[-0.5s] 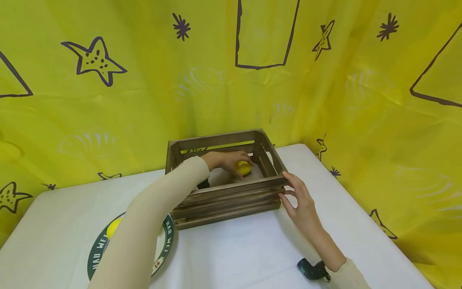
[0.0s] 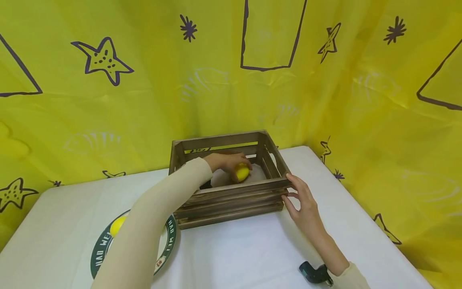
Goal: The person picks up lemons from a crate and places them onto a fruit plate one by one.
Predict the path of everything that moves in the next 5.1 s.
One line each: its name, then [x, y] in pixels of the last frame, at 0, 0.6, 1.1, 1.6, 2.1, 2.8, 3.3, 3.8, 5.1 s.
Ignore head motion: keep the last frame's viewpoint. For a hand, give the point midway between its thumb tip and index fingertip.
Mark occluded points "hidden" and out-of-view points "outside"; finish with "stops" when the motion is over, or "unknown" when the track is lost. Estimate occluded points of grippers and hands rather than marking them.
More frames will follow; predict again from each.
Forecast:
yellow lemon: [241, 173] [239, 175] [239, 173] [242, 162] [245, 156] [245, 146] [241, 145] [231, 148] [183, 171]
left hand: [248, 176] [245, 178] [246, 177] [249, 167] [252, 161] [255, 150] [252, 149] [244, 152] [198, 173]

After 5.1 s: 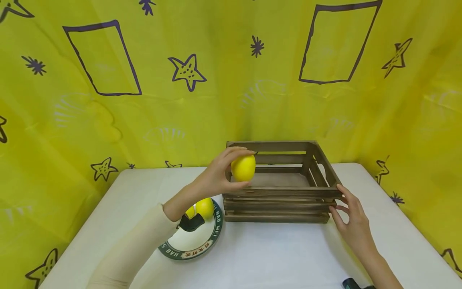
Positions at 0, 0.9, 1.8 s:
yellow lemon: [243, 167] [222, 196] hidden
left hand: [255, 170] [231, 197] unknown

